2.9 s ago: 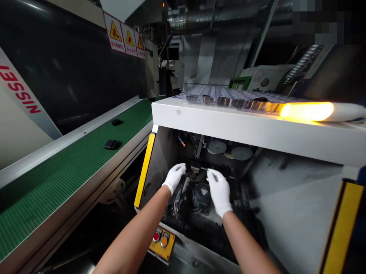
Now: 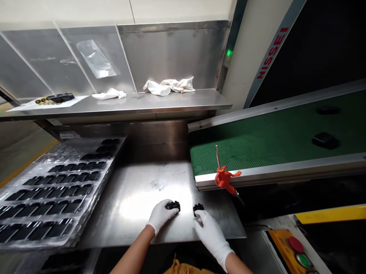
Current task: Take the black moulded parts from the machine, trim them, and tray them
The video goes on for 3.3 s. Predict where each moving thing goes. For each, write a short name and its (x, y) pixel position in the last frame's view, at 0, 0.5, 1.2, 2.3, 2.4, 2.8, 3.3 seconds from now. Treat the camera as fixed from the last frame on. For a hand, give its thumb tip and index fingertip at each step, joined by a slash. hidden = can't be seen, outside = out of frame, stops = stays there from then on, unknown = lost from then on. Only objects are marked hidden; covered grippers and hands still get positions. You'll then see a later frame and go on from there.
black moulded part: (173, 206) (189, 225) (205, 229) (164, 213) (163, 213) (162, 219) (166, 221)
left hand: (178, 210)/(175, 208) (190, 212)/(194, 229) (204, 224)/(215, 219) (161, 206)/(173, 205) (159, 206)/(172, 203) (158, 202)/(176, 203) (159, 205)/(179, 206)
right hand: (197, 221)/(193, 214) (198, 231)/(193, 222) (215, 235)/(209, 224) (173, 221)/(166, 214) (176, 222)/(171, 213) (208, 209)/(208, 206) unknown

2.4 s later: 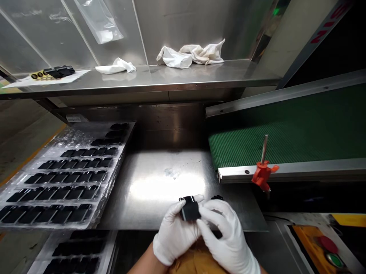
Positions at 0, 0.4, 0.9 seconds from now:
black moulded part: (190, 209) (189, 215) (194, 218)
right hand: (206, 220)/(202, 212) (233, 203)/(232, 199) unknown

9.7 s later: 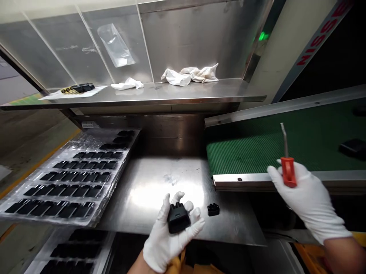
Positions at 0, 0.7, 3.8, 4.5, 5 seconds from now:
black moulded part: (178, 218) (194, 225) (84, 148) hidden hidden
orange air blow gun: (288, 170) (270, 179) stops
left hand: (171, 197)/(182, 197) (187, 203)/(194, 207) (88, 150)/(84, 148) (93, 146)/(96, 148) (154, 158)/(157, 156)
right hand: (270, 171)/(279, 174) (264, 205)/(271, 189) unknown

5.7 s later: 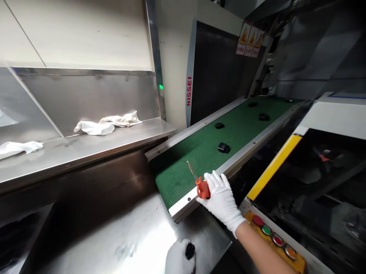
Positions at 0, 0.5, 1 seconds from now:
black moulded part: (190, 250) (179, 261) outside
orange air blow gun: (202, 188) (221, 195) outside
left hand: (194, 253)/(192, 252) (175, 243)/(182, 241) (157, 255)/(159, 261)
right hand: (199, 196)/(204, 175) (210, 202)/(204, 190) outside

